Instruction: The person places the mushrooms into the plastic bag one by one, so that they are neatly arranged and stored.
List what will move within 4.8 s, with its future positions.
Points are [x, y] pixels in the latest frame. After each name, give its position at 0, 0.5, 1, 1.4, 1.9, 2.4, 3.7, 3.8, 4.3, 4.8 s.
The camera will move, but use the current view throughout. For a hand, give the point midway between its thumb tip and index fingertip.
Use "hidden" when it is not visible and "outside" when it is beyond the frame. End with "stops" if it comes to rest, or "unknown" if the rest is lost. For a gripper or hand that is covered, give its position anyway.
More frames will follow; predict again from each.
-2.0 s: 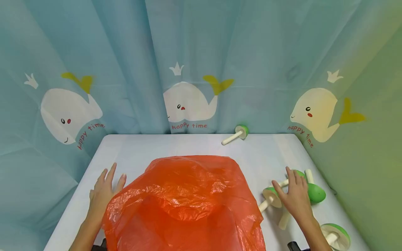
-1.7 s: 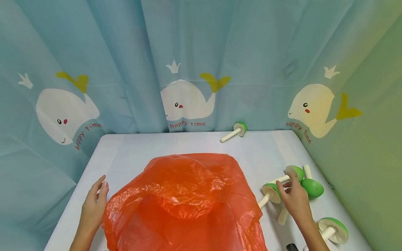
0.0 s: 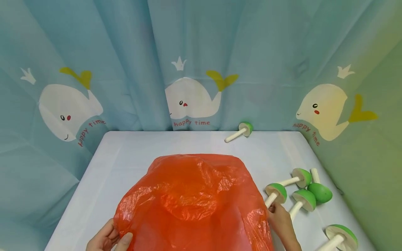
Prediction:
red plastic bag: hidden [195, 204] [198, 202] [198, 202] [196, 201] [201, 200] [202, 198] [203, 197] [202, 195] [198, 182]
green-capped toy mushroom: [273, 197] [276, 184] [286, 180] [297, 185] [253, 210] [196, 218] [186, 204] [187, 204] [183, 191] [180, 177]
right hand: [267, 208] [273, 195] [278, 187] [282, 194] [246, 220] [193, 226] [187, 210] [187, 209] [183, 200] [179, 186]

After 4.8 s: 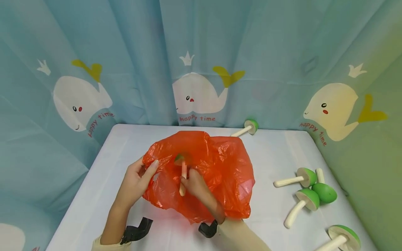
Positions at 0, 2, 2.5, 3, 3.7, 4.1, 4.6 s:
red plastic bag: [201, 174] [204, 164] [202, 166] [201, 166] [200, 168] [200, 168] [205, 165]
green-capped toy mushroom: [183, 167] [180, 146] [176, 148] [174, 154] stops
left hand: [158, 161] [168, 155] [165, 160] [161, 157] unknown
right hand: [182, 178] [175, 156] [170, 157] [179, 169] [185, 179] [201, 157] [249, 130]

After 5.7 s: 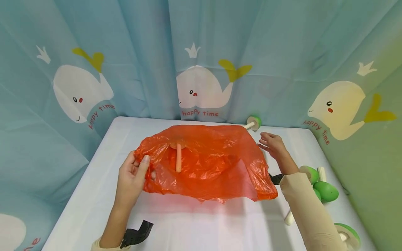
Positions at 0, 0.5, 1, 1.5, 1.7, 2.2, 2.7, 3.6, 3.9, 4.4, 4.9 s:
green-capped toy mushroom: [251, 125] [251, 125] [251, 125] [251, 125] [251, 124] [251, 126] [258, 125] [265, 107] [257, 108] [217, 141] [182, 172]
left hand: [147, 156] [145, 158] [150, 161] [153, 161] [153, 161] [152, 163] [156, 163] [158, 163] [160, 163] [161, 162] [157, 161]
right hand: [263, 133] [253, 132] [246, 129] [246, 131] [245, 131] [248, 132] [259, 132] [262, 121] [256, 126] [224, 162] [194, 189]

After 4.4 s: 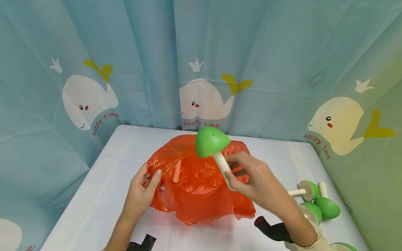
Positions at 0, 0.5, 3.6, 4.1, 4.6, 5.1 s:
red plastic bag: [201, 178] [204, 176] [203, 167] [202, 168] stops
green-capped toy mushroom: [217, 151] [182, 181] [197, 162] stops
left hand: [161, 170] [158, 169] [151, 154] [152, 155] [155, 157] [157, 157]
right hand: [223, 172] [193, 199] [197, 155] [188, 173] [243, 181] [293, 166]

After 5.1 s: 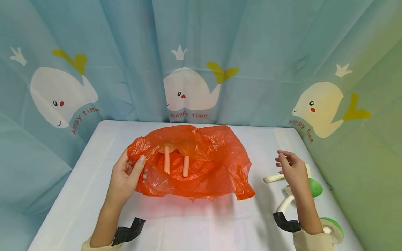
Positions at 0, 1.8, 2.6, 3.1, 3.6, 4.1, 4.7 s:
green-capped toy mushroom: [286, 176] [289, 174] [289, 168] [283, 160] [277, 150] [281, 138] [289, 127]
right hand: [280, 153] [279, 173] [287, 161] [290, 156] [284, 151] [281, 148] [277, 148]

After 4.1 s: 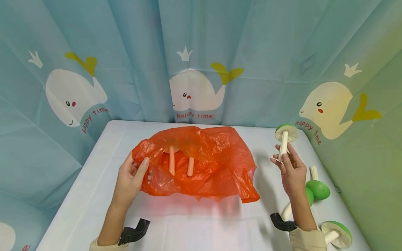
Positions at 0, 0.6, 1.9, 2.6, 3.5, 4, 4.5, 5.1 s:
green-capped toy mushroom: [285, 139] [292, 128] [189, 173] [189, 162] hidden hidden hidden [209, 155]
right hand: [286, 149] [282, 148] [205, 185] [200, 172] unknown

